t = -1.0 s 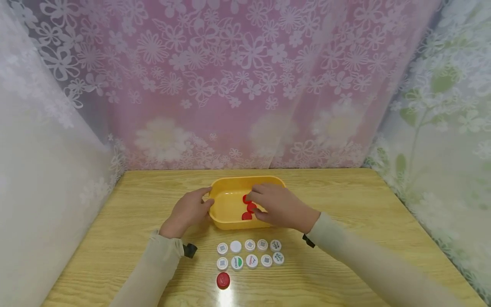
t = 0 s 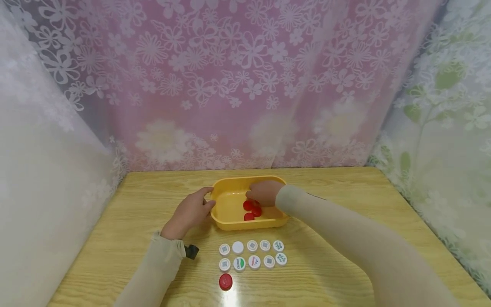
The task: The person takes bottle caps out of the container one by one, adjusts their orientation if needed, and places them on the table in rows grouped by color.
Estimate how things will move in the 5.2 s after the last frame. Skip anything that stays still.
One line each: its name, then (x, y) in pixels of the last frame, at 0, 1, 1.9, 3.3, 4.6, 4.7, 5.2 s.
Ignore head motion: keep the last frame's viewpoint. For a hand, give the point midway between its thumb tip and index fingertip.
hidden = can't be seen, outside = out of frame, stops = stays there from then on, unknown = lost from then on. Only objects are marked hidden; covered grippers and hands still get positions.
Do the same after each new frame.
red bottle cap: (252, 207) (239, 241) (240, 286) (239, 279) stops
right hand: (259, 201) (244, 245) (247, 286) (262, 209) stops

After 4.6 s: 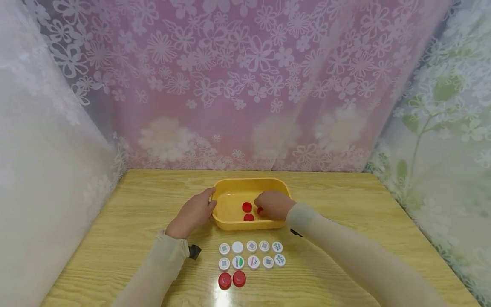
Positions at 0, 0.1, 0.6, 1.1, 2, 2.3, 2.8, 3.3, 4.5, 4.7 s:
red bottle cap: (260, 211) (260, 210) (259, 209) (255, 200) (260, 285) (256, 279) stops
right hand: (265, 212) (264, 213) (264, 212) (260, 205) (262, 287) (261, 285) (261, 283) (254, 263) (251, 205) (252, 206)

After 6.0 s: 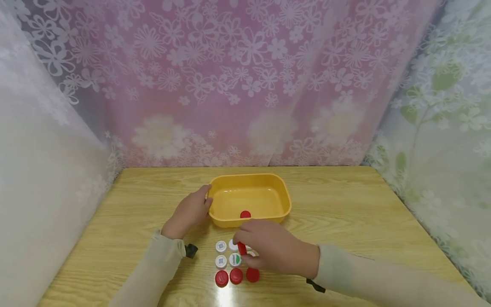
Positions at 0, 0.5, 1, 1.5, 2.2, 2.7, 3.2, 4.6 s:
red bottle cap: (242, 248) (276, 287) (270, 279) (266, 276) stops
red bottle cap: (245, 215) (245, 215) (245, 215) (245, 215) (245, 215) (245, 215) (244, 213) (283, 276)
right hand: (244, 253) (280, 289) (276, 284) (273, 281) (256, 210) (250, 211) (245, 213) (285, 280)

